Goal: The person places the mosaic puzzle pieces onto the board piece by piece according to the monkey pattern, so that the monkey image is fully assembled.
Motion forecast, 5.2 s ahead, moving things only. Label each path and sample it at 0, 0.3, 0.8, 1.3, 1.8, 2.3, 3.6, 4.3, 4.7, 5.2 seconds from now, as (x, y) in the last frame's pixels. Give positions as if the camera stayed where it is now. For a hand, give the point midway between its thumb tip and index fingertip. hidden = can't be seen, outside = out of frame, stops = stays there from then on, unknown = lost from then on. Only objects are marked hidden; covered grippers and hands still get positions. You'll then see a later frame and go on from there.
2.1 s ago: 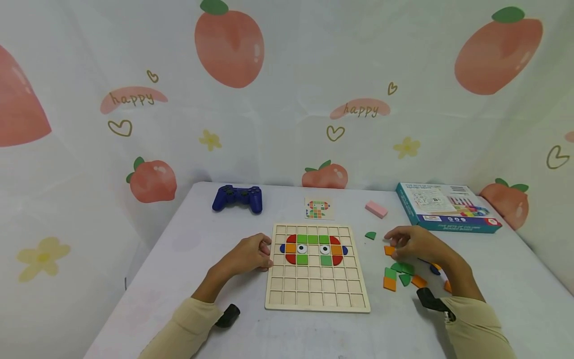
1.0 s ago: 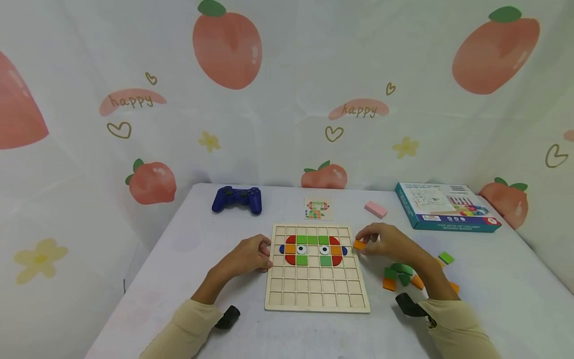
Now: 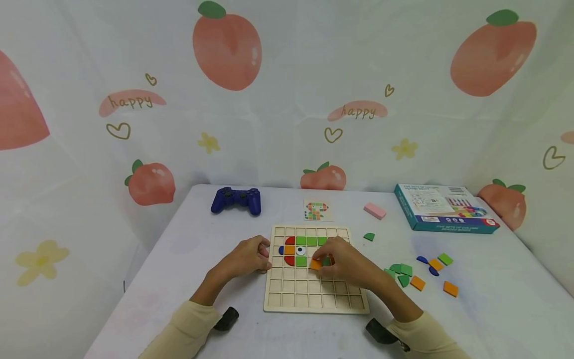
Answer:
orange square tile: (316, 265) (310, 271) (307, 273) (304, 272) stops
right hand: (312, 269) (306, 274) (304, 277) (301, 277) (300, 276) (299, 277) (373, 247) (424, 255) (434, 262) (430, 261)

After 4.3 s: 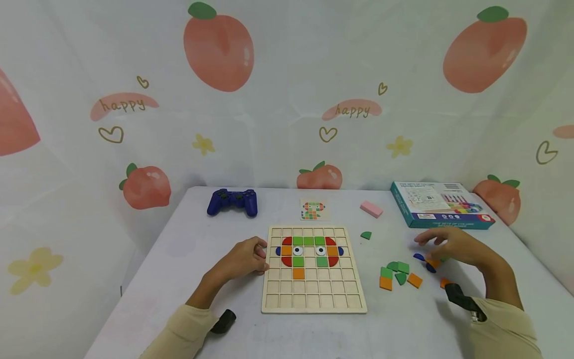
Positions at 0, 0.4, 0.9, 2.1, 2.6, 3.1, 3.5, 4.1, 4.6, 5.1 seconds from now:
orange square tile: (433, 262) (433, 262) (429, 257) (400, 244) (370, 247) (344, 252) (331, 257) (316, 269) (312, 273) (311, 273)
right hand: (420, 252) (431, 260) (427, 259) (398, 248) (366, 251) (341, 255) (328, 260) (312, 274) stops

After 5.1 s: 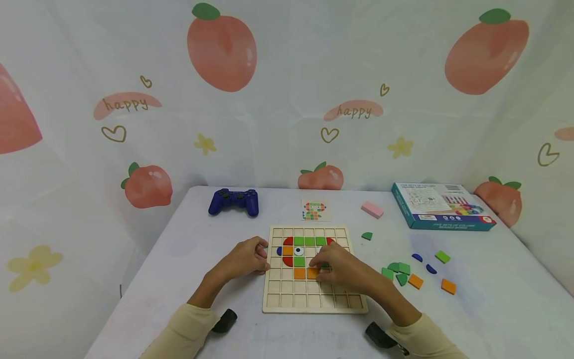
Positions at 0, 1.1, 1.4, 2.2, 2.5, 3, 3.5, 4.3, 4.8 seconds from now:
orange square tile: (448, 286) (448, 286) (448, 286) (449, 286) (449, 286) (449, 287) (446, 285) (393, 271) (356, 268)
right hand: (310, 277) (332, 268) (361, 272) (427, 287) (446, 293) (451, 295) (448, 290) (391, 275) (355, 273)

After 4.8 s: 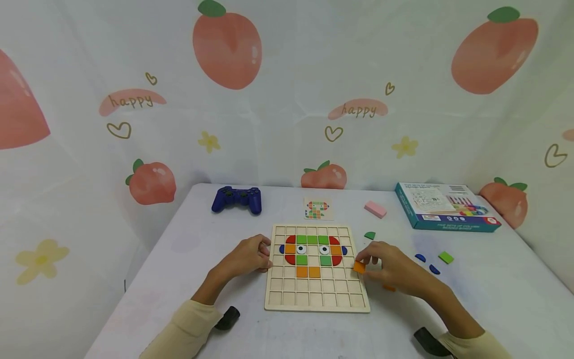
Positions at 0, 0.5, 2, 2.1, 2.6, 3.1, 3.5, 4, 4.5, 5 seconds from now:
orange square tile: (359, 267) (338, 268) (317, 284) stops
orange square tile: (389, 288) (389, 288) (389, 288) (389, 288) (389, 288) (389, 288) (389, 288) (388, 282) (383, 278) (378, 274)
right hand: (357, 272) (335, 271) (314, 289) (315, 289) (315, 288) (344, 277) (366, 279) (380, 283) (374, 279) (374, 278)

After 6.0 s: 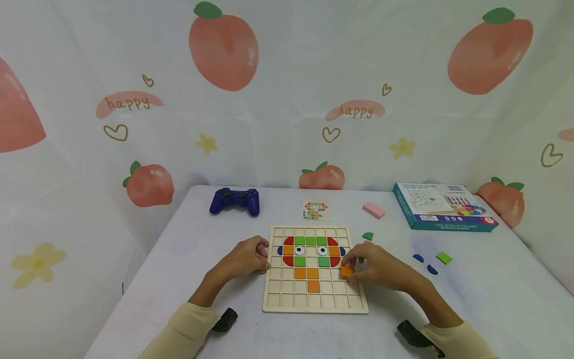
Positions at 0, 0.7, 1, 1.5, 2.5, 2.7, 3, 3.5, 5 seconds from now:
orange square tile: (347, 271) (323, 286) (318, 293) (315, 299) stops
right hand: (341, 277) (319, 290) (314, 299) (308, 304) (311, 306) (312, 305) (320, 294) (354, 270) (403, 263)

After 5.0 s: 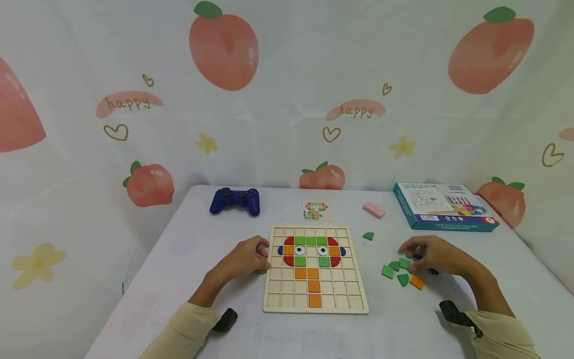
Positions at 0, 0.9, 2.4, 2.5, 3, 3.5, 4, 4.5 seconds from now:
green square tile: (405, 263) (404, 259) (357, 260) (353, 263) (336, 276) (318, 289) (304, 294) (301, 298)
right hand: (403, 263) (403, 262) (354, 264) (350, 266) (333, 280) (313, 294) (298, 300) (297, 304)

